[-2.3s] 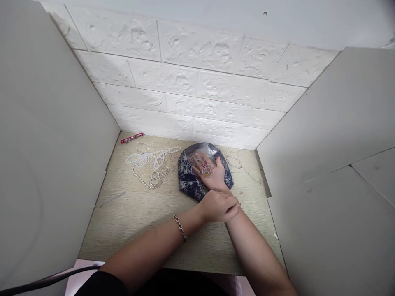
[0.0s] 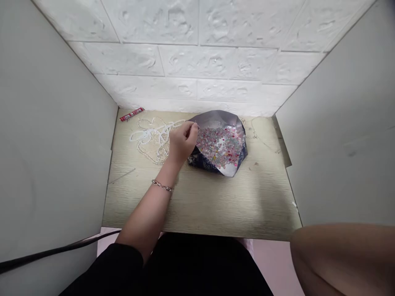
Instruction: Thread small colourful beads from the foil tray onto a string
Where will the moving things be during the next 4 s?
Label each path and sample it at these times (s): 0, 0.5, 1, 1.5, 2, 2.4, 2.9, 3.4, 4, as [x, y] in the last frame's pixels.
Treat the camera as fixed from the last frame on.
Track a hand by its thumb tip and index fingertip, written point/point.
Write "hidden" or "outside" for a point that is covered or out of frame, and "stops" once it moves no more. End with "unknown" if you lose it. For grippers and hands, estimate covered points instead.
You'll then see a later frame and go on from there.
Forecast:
thin beading string: [196, 126] [196, 127] [211, 135] [214, 137] [220, 138] [222, 139] [222, 140] [220, 140] [219, 141]
left hand: [194, 125]/[198, 131] [197, 129]/[198, 135] [212, 139]/[211, 143] [214, 140]/[212, 146] [221, 141]/[222, 145] [222, 143]/[222, 150] [222, 145]/[221, 152] [220, 145]/[218, 154] [218, 146]/[212, 156]

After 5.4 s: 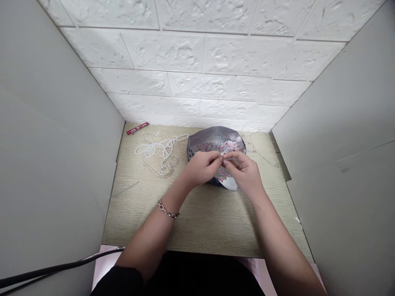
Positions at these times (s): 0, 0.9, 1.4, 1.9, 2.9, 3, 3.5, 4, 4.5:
left hand: [221, 159]/[216, 170] [225, 156]/[225, 165] [226, 156]/[223, 167] [225, 158]/[216, 168] [222, 150]/[222, 157] [222, 150]/[222, 157] [221, 150]/[221, 157] [225, 153]/[224, 159] [227, 157]/[227, 161]
right hand: [224, 162]/[224, 159] [229, 159]/[226, 158] [229, 159]/[226, 158] [227, 161]/[224, 164] [229, 169]/[228, 174] [229, 168]/[228, 174] [229, 171]/[227, 174] [232, 155]/[229, 154] [233, 155]/[233, 153]

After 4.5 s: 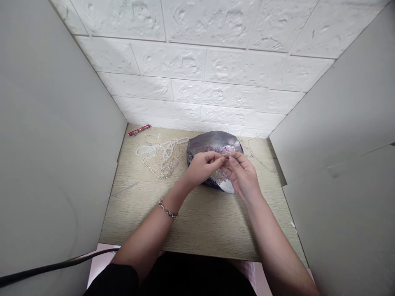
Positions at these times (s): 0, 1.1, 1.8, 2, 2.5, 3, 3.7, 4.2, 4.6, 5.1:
thin beading string: [225, 158] [225, 158] [225, 159] [225, 158] [225, 158] [224, 159] [226, 163] [224, 162] [212, 153] [213, 151]
left hand: [225, 160]/[225, 164] [224, 160]/[225, 165] [225, 161]/[226, 164] [225, 161]/[228, 164] [225, 161]/[226, 165] [225, 161]/[225, 168] [229, 164]/[230, 176] [224, 165]/[223, 174] [214, 153]/[210, 160] [212, 152]/[213, 157]
right hand: [231, 158]/[231, 157] [233, 159]/[235, 158] [230, 160]/[233, 158] [231, 159]/[233, 158] [229, 160]/[232, 158] [225, 163]/[226, 162] [237, 163]/[236, 164] [230, 161]/[229, 160] [225, 171]/[224, 172] [224, 170]/[222, 170]

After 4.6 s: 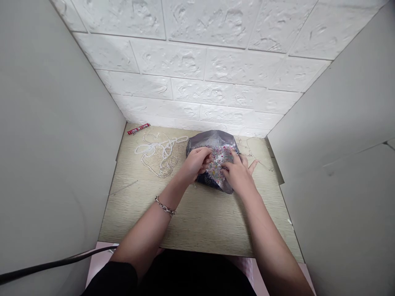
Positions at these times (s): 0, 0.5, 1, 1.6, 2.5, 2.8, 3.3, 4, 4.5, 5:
thin beading string: [212, 151] [212, 150] [216, 155] [222, 156] [225, 159] stops
left hand: [213, 151]/[210, 158] [212, 151]/[212, 155] [215, 160]/[214, 163] [224, 156]/[226, 160] [226, 162]/[225, 170] stops
right hand: [224, 170]/[223, 170] [223, 168]/[221, 169] [222, 169]/[220, 171] [230, 158]/[230, 156] [229, 160]/[229, 158] [230, 160]/[229, 157] [228, 161]/[229, 158] [226, 163]/[228, 159] stops

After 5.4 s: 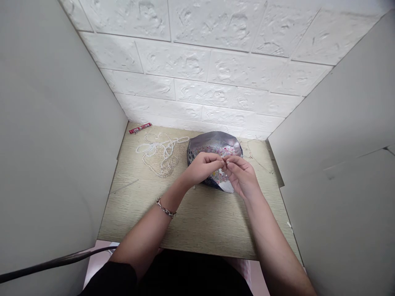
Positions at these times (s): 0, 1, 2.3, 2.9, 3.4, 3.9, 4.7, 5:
thin beading string: [224, 160] [224, 161] [224, 155] [205, 141] [206, 142] [206, 142] [206, 145] [202, 143]
left hand: [225, 164]/[225, 172] [226, 163]/[224, 171] [223, 155]/[226, 160] [202, 141]/[207, 143] [203, 142]/[208, 145] [203, 142]/[207, 144] [203, 144]/[207, 148] [200, 143]/[203, 145]
right hand: [228, 164]/[229, 162] [227, 165]/[228, 161] [230, 163]/[228, 159] [213, 170]/[208, 168] [214, 161]/[212, 162] [212, 153]/[207, 153] [226, 153]/[221, 151] [206, 161]/[201, 160]

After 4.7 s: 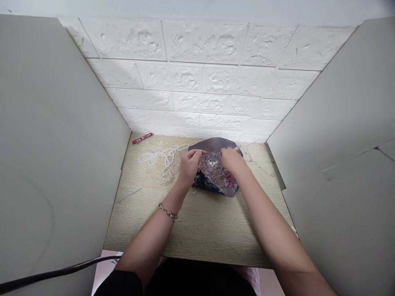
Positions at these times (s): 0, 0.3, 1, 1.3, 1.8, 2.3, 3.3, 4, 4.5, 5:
right hand: [226, 158]/[221, 157] [206, 167]/[202, 166] [223, 163]/[220, 166] [215, 165]/[216, 170] [208, 175]/[207, 178] [214, 184]/[205, 181] [212, 145]/[214, 156] [225, 156]/[224, 159] [220, 164]/[220, 155] [227, 167]/[219, 163]

